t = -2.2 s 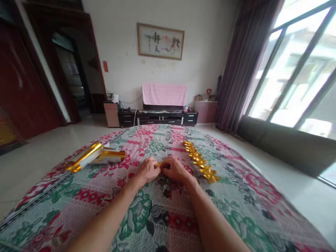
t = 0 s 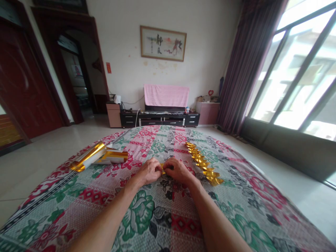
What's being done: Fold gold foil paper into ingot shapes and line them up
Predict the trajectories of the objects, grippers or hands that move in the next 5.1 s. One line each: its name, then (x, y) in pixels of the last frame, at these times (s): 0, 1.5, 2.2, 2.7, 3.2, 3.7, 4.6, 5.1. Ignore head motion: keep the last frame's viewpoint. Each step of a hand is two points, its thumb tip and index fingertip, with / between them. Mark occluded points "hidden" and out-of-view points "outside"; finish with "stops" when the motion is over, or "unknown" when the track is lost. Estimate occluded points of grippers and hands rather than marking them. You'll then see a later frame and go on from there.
left hand: (159, 171)/(161, 173) (151, 166)/(155, 167) (157, 170)/(160, 173) (158, 170)/(160, 171) (157, 165)/(161, 165) (157, 163)/(161, 162) (158, 163)/(160, 162) (158, 163)/(159, 165)
right hand: (167, 170)/(164, 171) (166, 170)/(163, 171) (170, 170)/(163, 171) (167, 171)/(162, 172) (166, 165)/(165, 168) (168, 167)/(165, 161) (166, 164)/(164, 162) (167, 165)/(165, 166)

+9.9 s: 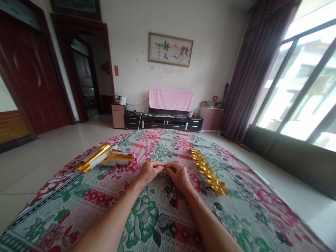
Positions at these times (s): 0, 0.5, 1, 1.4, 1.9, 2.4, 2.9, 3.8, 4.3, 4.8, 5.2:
left hand: (165, 167)/(166, 165) (164, 167)/(166, 165) (165, 167)/(166, 165) (164, 167)/(166, 165) (164, 167)/(166, 166) (162, 165)/(164, 165) (163, 165)/(166, 164) (163, 166)/(165, 164) (166, 169)/(166, 162) (163, 169)/(165, 160) (156, 168)/(161, 158)
right hand: (167, 168)/(165, 169) (167, 168)/(164, 168) (168, 167)/(165, 170) (167, 167)/(165, 168) (168, 167)/(166, 172) (167, 167)/(166, 166) (167, 168)/(166, 173) (169, 167)/(166, 165) (168, 167)/(167, 164) stops

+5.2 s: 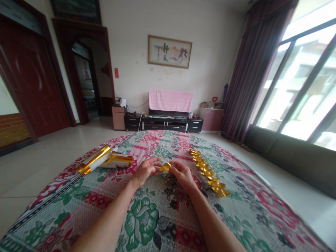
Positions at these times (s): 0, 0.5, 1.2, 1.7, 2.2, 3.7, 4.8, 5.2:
left hand: (156, 170)/(162, 159) (167, 172)/(170, 168) (166, 170)/(167, 167) (167, 172)/(168, 168) (165, 170)/(170, 167) (162, 167)/(164, 165) stops

